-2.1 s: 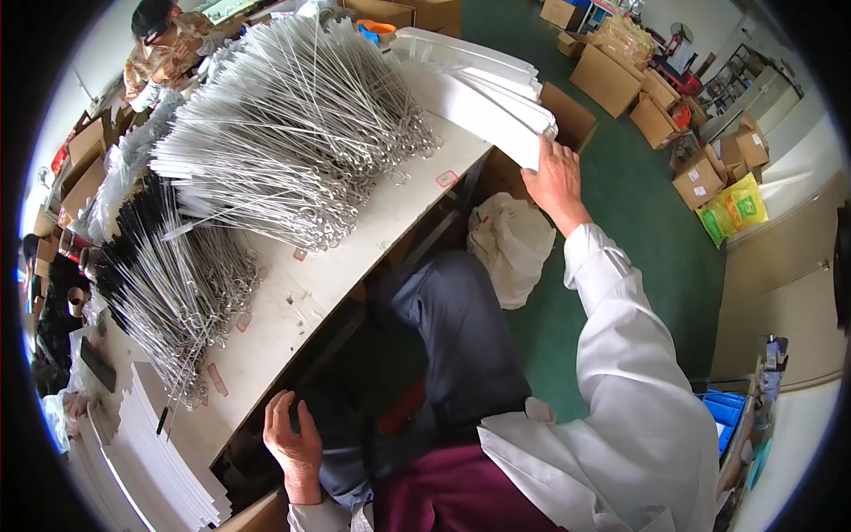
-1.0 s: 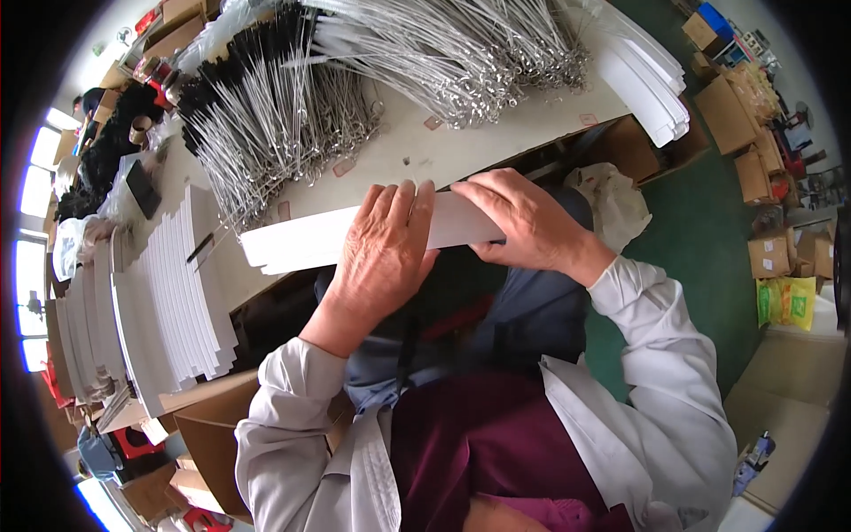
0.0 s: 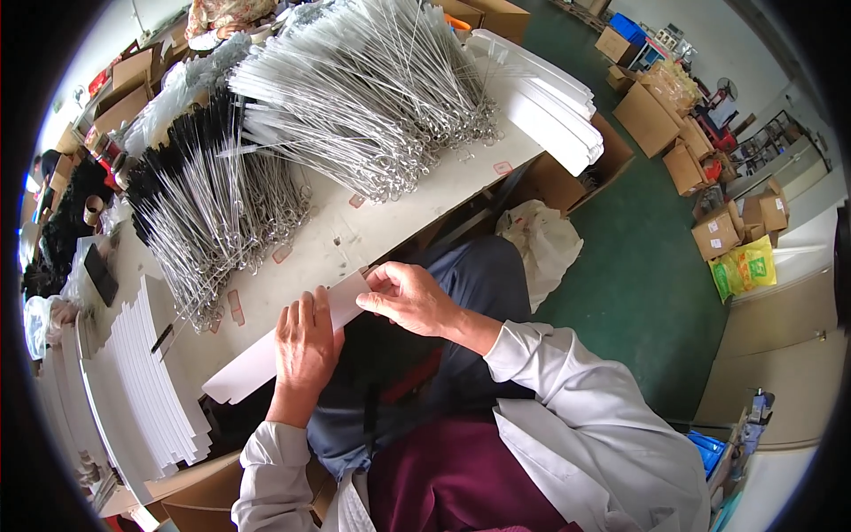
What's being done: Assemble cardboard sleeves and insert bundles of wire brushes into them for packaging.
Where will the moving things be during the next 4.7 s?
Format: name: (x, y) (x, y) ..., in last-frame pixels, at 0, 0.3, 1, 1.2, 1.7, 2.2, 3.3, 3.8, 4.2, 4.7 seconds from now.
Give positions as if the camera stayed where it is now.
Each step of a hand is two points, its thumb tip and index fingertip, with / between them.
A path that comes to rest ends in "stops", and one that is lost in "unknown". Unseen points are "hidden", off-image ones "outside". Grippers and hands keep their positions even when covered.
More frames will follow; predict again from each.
white cardboard sleeve: (290, 338) (284, 335) (275, 333) (281, 314) (278, 292) (290, 293) (306, 353) (333, 359) (340, 364) (352, 367)
left hand: (334, 331)/(319, 286) (327, 330)/(309, 285) (324, 313)/(310, 272) (312, 316)/(292, 276) (290, 310)/(263, 273) (306, 303)/(276, 278) (311, 386)/(285, 345) (351, 374)/(319, 340) (358, 382)/(324, 351) (374, 379)/(338, 343)
right hand: (358, 298)/(365, 287) (353, 284)/(353, 289) (344, 299)/(319, 262) (351, 287)/(327, 252) (337, 271)/(316, 240) (348, 274)/(325, 240) (371, 294)/(347, 284) (367, 340)/(359, 311) (368, 347)/(361, 321) (366, 364)/(367, 365)

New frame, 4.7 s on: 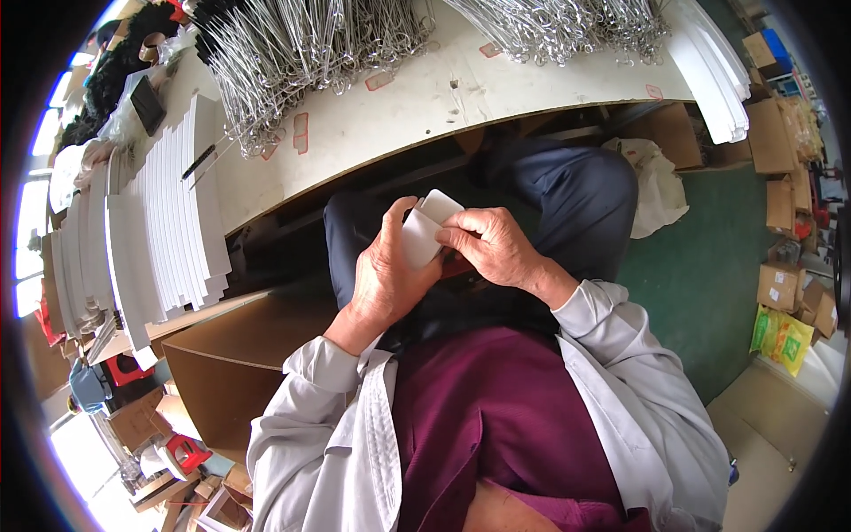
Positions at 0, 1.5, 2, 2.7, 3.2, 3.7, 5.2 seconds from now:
white cardboard sleeve: (420, 234) (427, 257) (432, 259) (422, 254) (428, 248) (428, 258) (303, 135)
left hand: (439, 255)/(414, 201) (450, 265)/(423, 245) (452, 268)/(427, 242) (442, 264)/(417, 236) (444, 261)/(425, 231) (441, 265)/(422, 234) (285, 124)/(262, 98)
right hand: (439, 235)/(438, 236) (437, 235)/(441, 240) (440, 236)/(445, 247) (430, 262)/(428, 232) (437, 261)/(433, 224) (434, 264)/(427, 230) (359, 67)/(363, 57)

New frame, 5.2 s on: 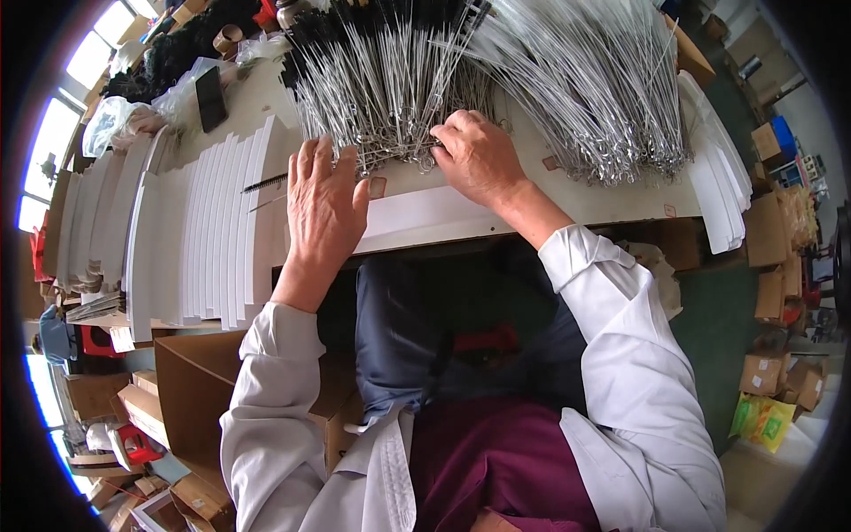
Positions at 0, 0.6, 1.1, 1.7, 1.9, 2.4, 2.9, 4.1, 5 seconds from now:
bunch of black-bristled wire brushes: hidden hidden (443, 103) (441, 119) (444, 171) (457, 236) (489, 278) (560, 268) (660, 257)
left hand: (361, 182)/(347, 149) (334, 110)/(337, 95) (427, 120)/(421, 99) (423, 124)/(420, 108) (424, 123)/(421, 108) (437, 195)/(424, 206) (486, 262)/(506, 269) (542, 307)/(545, 318) (582, 311)/(584, 331)
right hand: (437, 149)/(442, 140) (441, 137)/(451, 138) (450, 132)/(452, 144) (454, 167)/(455, 170) (460, 223)/(463, 222) (497, 330)/(499, 332) (516, 360)/(522, 368) (572, 266)/(541, 275) (685, 232)/(669, 226)

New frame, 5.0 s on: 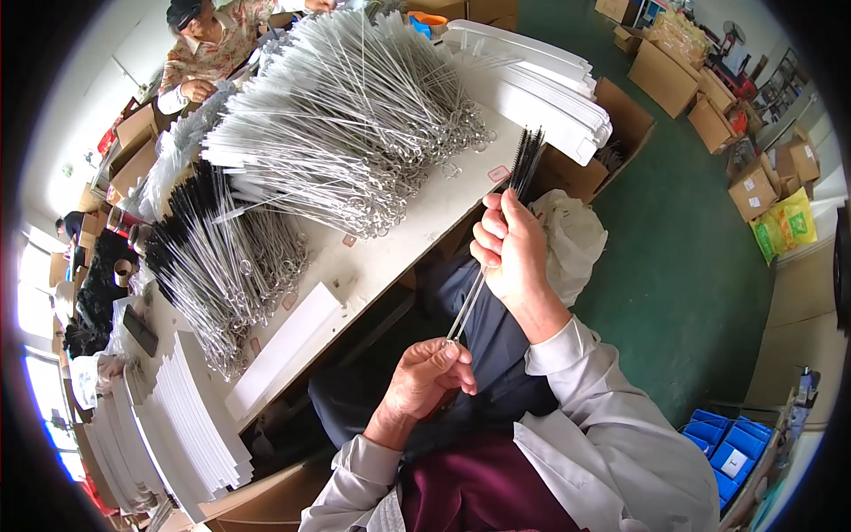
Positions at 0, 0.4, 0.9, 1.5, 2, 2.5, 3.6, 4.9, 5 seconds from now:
white cardboard sleeve: (283, 348) (283, 348) (283, 348) (283, 348) (283, 348) (283, 348) (283, 348) (293, 357) (291, 364)
bunch of black-bristled wire brushes: (495, 239) (472, 119) (470, 111) (452, 143) (492, 154) (492, 154) (376, 337) (406, 330) (409, 323)
bunch of white-bristled wire brushes: hidden hidden hidden hidden hidden (412, 177) (363, 352) (417, 336) (418, 330)
left hand: (448, 345)/(466, 358) (437, 316)/(452, 321) (405, 205)/(410, 202) (430, 145)/(447, 158) (435, 165)/(440, 172) (348, 246)/(352, 254) (264, 308)/(270, 313) (303, 378)/(272, 356) (294, 380)/(272, 369)
right hand: (511, 189)/(486, 201) (468, 126)/(465, 114) (464, 124)/(466, 122) (448, 153)/(460, 155) (476, 109)/(459, 125) (469, 115)/(453, 129) (356, 332)/(362, 361) (404, 324)/(400, 342) (410, 319)/(405, 338)

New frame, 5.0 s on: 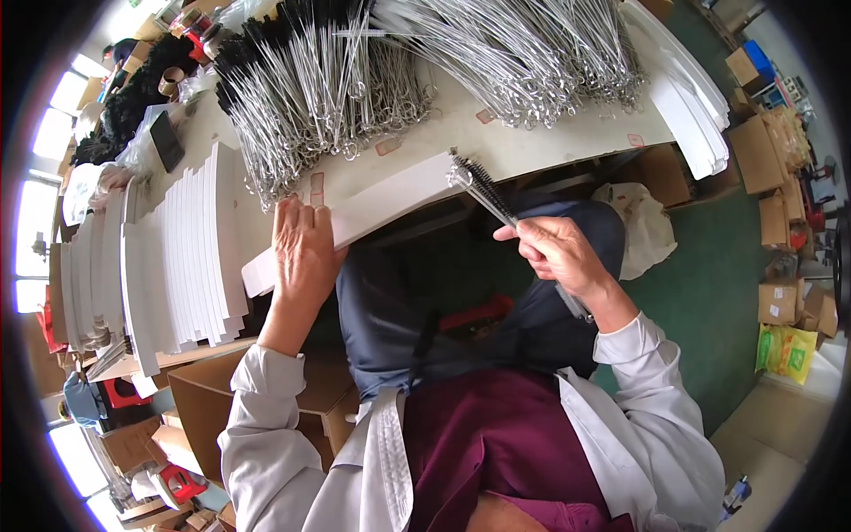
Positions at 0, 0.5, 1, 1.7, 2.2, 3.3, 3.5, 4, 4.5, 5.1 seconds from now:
white cardboard sleeve: (356, 217) (242, 181) (268, 213) (270, 230) (270, 232) (314, 248) (333, 256) (355, 324) (394, 325) (412, 315)
bunch of black-bristled wire brushes: (516, 226) (472, 257) (446, 280) (427, 263) (428, 271) hidden hidden (441, 285) (431, 281) (431, 284)
bunch of white-bristled wire brushes: (523, 237) (476, 262) (449, 286) (430, 270) (432, 280) hidden hidden (448, 289) (440, 269) (437, 276)
left hand: (341, 238)/(325, 216) (241, 152)/(270, 148) (250, 186)/(279, 173) (252, 211)/(285, 199) (261, 218)/(295, 203) (322, 240)/(360, 232) (392, 289)/(402, 289) (405, 323)/(399, 279) (419, 316)/(402, 290) (428, 321)/(405, 292)
right hand: (523, 222)/(500, 239) (486, 257)/(474, 273) (461, 283)/(459, 290) (447, 268)/(453, 285) (450, 277)/(457, 303) (415, 307)/(422, 262) (442, 286)/(449, 253) (446, 307)/(456, 269) (453, 250)/(456, 255) (459, 271)/(449, 266)

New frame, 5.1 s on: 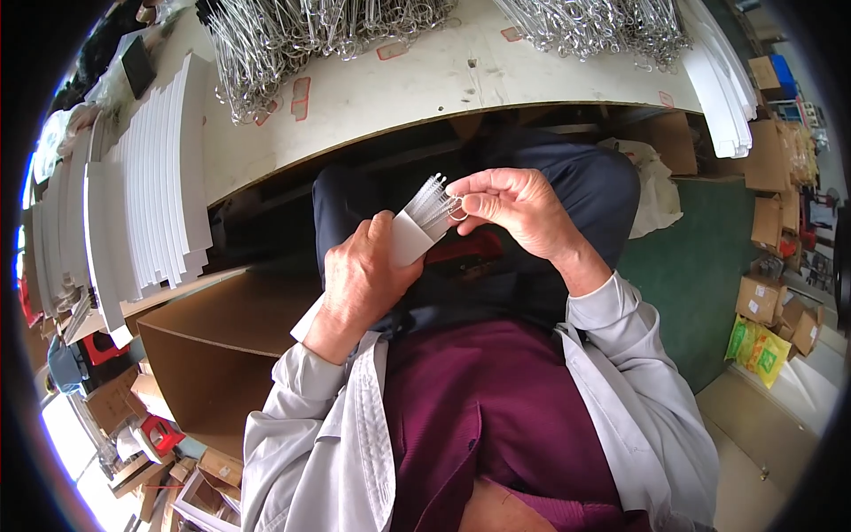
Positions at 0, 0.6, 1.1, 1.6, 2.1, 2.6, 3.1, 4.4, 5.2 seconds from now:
white cardboard sleeve: (399, 247) (398, 249) (402, 250) (402, 249) (415, 246) (422, 245) (424, 247) (431, 253) (419, 248)
left hand: (417, 255)/(392, 220) (417, 257)/(391, 224) (416, 254)/(392, 225) (417, 255)/(393, 229) (432, 263)/(405, 216) (446, 256)/(421, 207) (442, 254)/(418, 217) (447, 260)/(424, 228) (432, 255)/(407, 225)
right hand: (461, 199)/(449, 192) (461, 208)/(454, 197) (444, 217)/(443, 216) (438, 234)/(439, 212) (447, 236)/(433, 228) (442, 232)/(443, 215) (441, 233)/(443, 234) (440, 233)/(447, 240) (424, 263)/(424, 223)

